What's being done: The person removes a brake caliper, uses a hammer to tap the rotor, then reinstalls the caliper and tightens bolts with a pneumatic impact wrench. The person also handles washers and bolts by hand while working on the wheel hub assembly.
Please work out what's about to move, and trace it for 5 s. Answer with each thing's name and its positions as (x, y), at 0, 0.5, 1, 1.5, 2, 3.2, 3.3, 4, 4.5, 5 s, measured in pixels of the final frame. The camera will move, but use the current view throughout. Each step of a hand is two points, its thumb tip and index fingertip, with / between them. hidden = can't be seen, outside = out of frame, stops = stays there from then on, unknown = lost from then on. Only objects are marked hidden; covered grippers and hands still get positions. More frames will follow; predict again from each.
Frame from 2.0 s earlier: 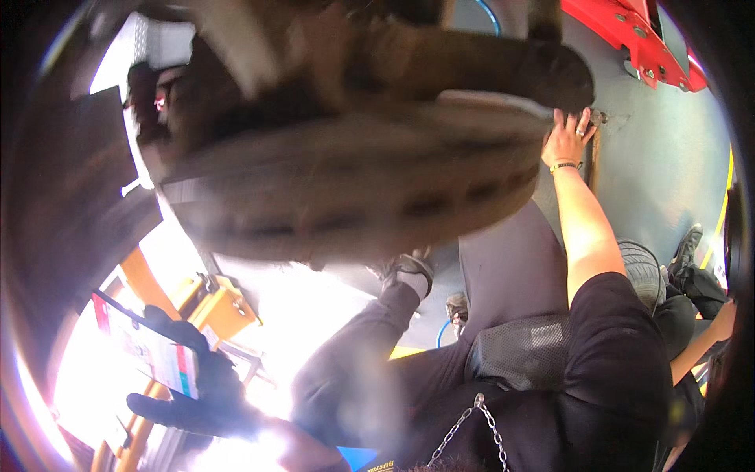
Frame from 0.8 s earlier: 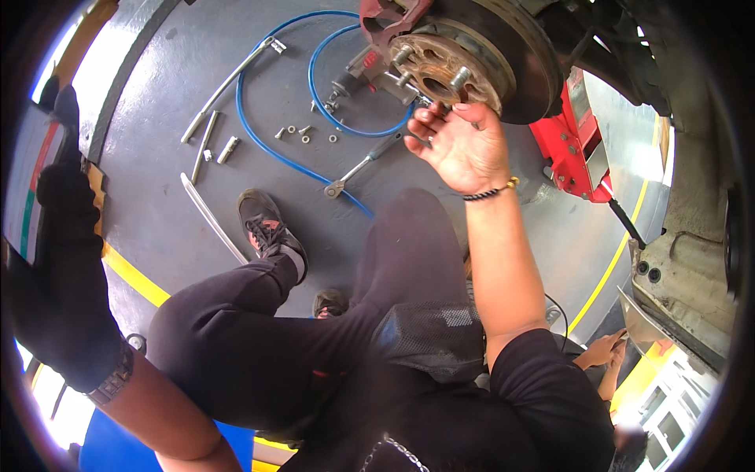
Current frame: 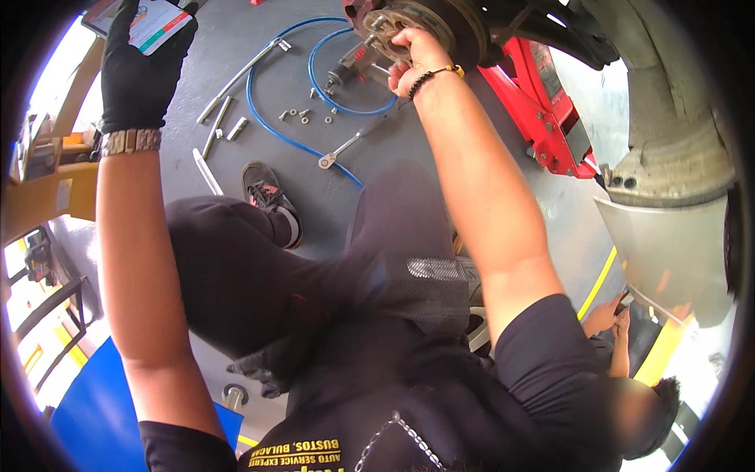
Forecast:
smartphone: (147, 21) (64, 115) (88, 80) (79, 80) (74, 89) (55, 106) (55, 97) (106, 20) (126, 9) outside
wooden-handled ball-peen hammer: hidden (469, 204) (485, 186) (384, 159) (409, 112) (395, 154) (405, 144) (450, 188) (458, 172) (458, 172)
left hand: (179, 23)/outside (94, 104)/(83, 84) (58, 91)/(114, 31) unknown
right hand: (389, 36)/(400, 40) (462, 210)/(480, 210) (479, 195)/(479, 190) (409, 154)/(425, 161) (421, 135)/(429, 142) (421, 148)/(427, 148) (429, 147)/(436, 150) (454, 201)/(462, 197) (491, 104)/(445, 66) (481, 122)/(440, 85)

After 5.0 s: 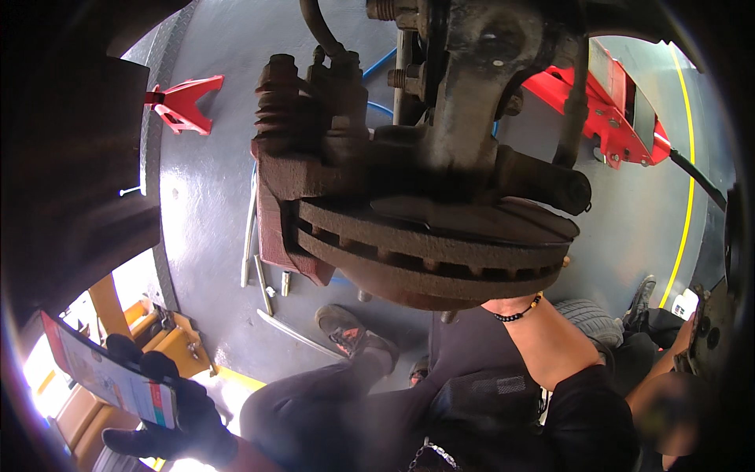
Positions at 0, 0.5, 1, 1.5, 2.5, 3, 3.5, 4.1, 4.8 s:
smartphone: (108, 375) (100, 365) (169, 352) (124, 314) hidden hidden hidden hidden hidden
rusty wheel hub with studs: (419, 293) (419, 293) (419, 293) (419, 293) (419, 293) (419, 293) (419, 293) (427, 237) (414, 257)
left hand: (112, 430)/(105, 346) (98, 444)/(91, 314) (155, 408)/(166, 337) (123, 331)/(115, 314) (282, 268)/(234, 228) (391, 267)/(277, 168) (389, 206)/(379, 173) (418, 227)/(408, 191) (406, 264)/(426, 236)
right hand: (552, 236)/(488, 207) (546, 212)/(497, 190) (584, 212)/(558, 183) (574, 214)/(591, 179) (467, 251)/(571, 199) (451, 276)/(579, 234) (436, 292)/(578, 241) (534, 276)/(576, 206) (580, 227)/(506, 177)

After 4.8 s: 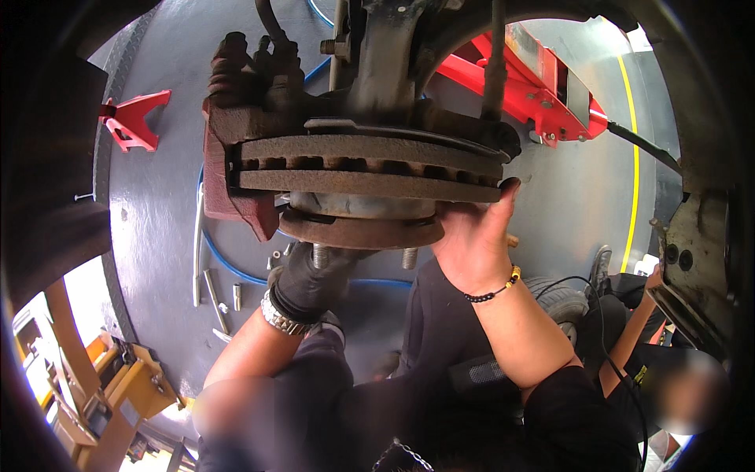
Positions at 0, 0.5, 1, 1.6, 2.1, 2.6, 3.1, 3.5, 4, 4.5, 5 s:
rusty wheel hub with studs: (360, 230) (373, 230) (361, 229) (363, 226) (364, 235) (381, 248) (374, 224) (360, 218) stops
short steel bolt: (288, 249) (288, 249) (288, 249) (288, 249) (288, 249) (288, 249) (288, 249) (288, 249) (290, 258) (291, 268) (305, 281)
steel washer: (317, 242) (317, 242) (317, 242) (317, 242) (317, 242) (317, 242) (317, 242) (317, 242) (317, 242) (310, 259) (303, 279)
left hand: (354, 252)/(371, 219) (356, 251)/(371, 217) (336, 231)/(356, 209) (304, 217)/(368, 211) (335, 254)/(361, 219) (348, 271)/(363, 236) (332, 248)/(372, 221) (309, 283)/(302, 272) (298, 242)/(290, 238) (294, 270)/(290, 268) (308, 285)/(301, 289)
right hand: (520, 178)/(443, 148) (514, 188)/(434, 166) (524, 171)/(440, 163) (535, 186)/(446, 160) (546, 194)/(458, 156) (560, 204)/(474, 159) (570, 182)/(461, 148) (418, 285)/(425, 252) (369, 285)/(371, 271) (328, 237)/(329, 233) (310, 277)/(305, 276)

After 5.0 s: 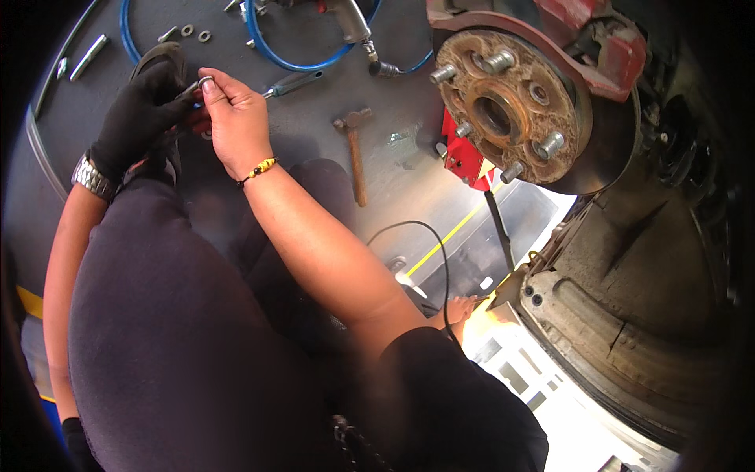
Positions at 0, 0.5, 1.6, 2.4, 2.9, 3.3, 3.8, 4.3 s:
short steel bolt: (192, 90) (216, 80) (198, 93) (201, 97) (206, 96) (210, 96) (202, 108) (366, 70)
steel washer: (205, 81) (222, 79) hidden hidden hidden hidden hidden hidden
left hand: (192, 96)/(175, 99) (218, 80)/(191, 82) (191, 101)/(199, 91) (195, 105)/(204, 94) (198, 104)/(203, 102) (203, 108)/(210, 94) (198, 130)/(210, 99) (301, 100)/(391, 53)
right hand: (205, 88)/(197, 83) (228, 77)/(216, 70) (559, 169)/(456, 92) (574, 160)/(480, 137) (579, 155)/(486, 145) (583, 153)/(490, 142) (533, 173)/(436, 127) (369, 93)/(373, 38)

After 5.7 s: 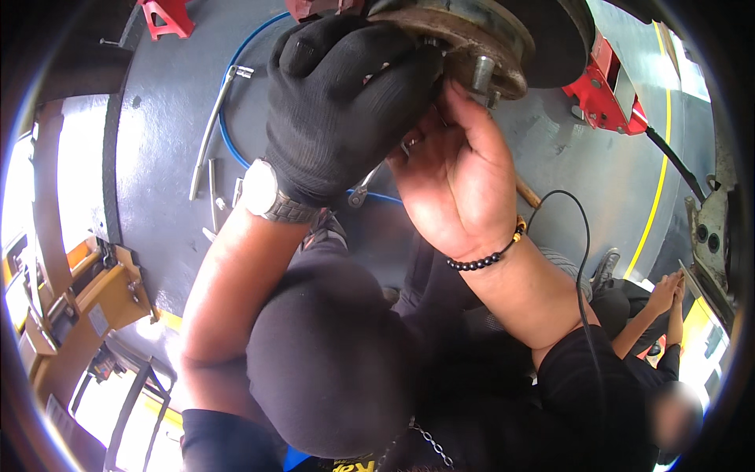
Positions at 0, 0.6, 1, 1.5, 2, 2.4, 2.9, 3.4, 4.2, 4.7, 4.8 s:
short steel bolt: (432, 47) (435, 58) (431, 52) (426, 44) hidden hidden hidden (444, 19) stops
short steel bolt: hidden hidden hidden hidden hidden hidden hidden hidden (328, 189) (332, 162) (334, 161)
steel washer: hidden hidden hidden hidden hidden hidden hidden hidden (330, 191) (341, 161) (344, 160)
left hand: (408, 88)/(436, 52) (392, 77)/(429, 48) (394, 80)/(441, 59) (391, 73)/(436, 50) (436, 34)/(467, 43) (408, 59)/(436, 48) (398, 77)/(433, 63) (359, 132)/(380, 105) (327, 199)/(330, 184) (325, 172)/(330, 163) (327, 172)/(331, 162)
right hand: (467, 86)/(426, 58) (488, 148)/(480, 142) (442, 167)/(437, 165) (417, 194)/(415, 190) (350, 149)/(343, 135) (344, 146)/(342, 139) (317, 148)/(315, 141) (351, 181)/(355, 180) (329, 202)/(327, 192) (333, 175)/(336, 160) (335, 173)/(339, 159)

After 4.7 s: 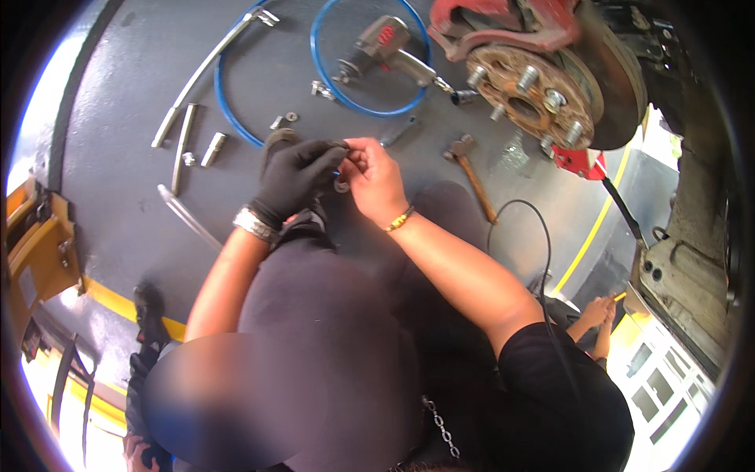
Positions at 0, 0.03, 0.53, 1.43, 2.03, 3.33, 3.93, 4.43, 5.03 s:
short steel bolt: (343, 146) (347, 146) (508, 131) (477, 72) hidden (480, 78) hidden hidden hidden
steel washer: (347, 147) (351, 147) (507, 129) hidden hidden hidden hidden hidden hidden
left hand: (340, 155)/(341, 147) (344, 155)/(344, 146) (425, 143)/(429, 115) unknown
right hand: (338, 160)/(345, 145) (341, 158)/(349, 145) (505, 134)/(507, 134) (487, 76)/(478, 70) (492, 76)/(484, 64) (490, 75)/(488, 72) (495, 75)/(488, 59) (457, 88)/(420, 73) (322, 115)/(325, 101)

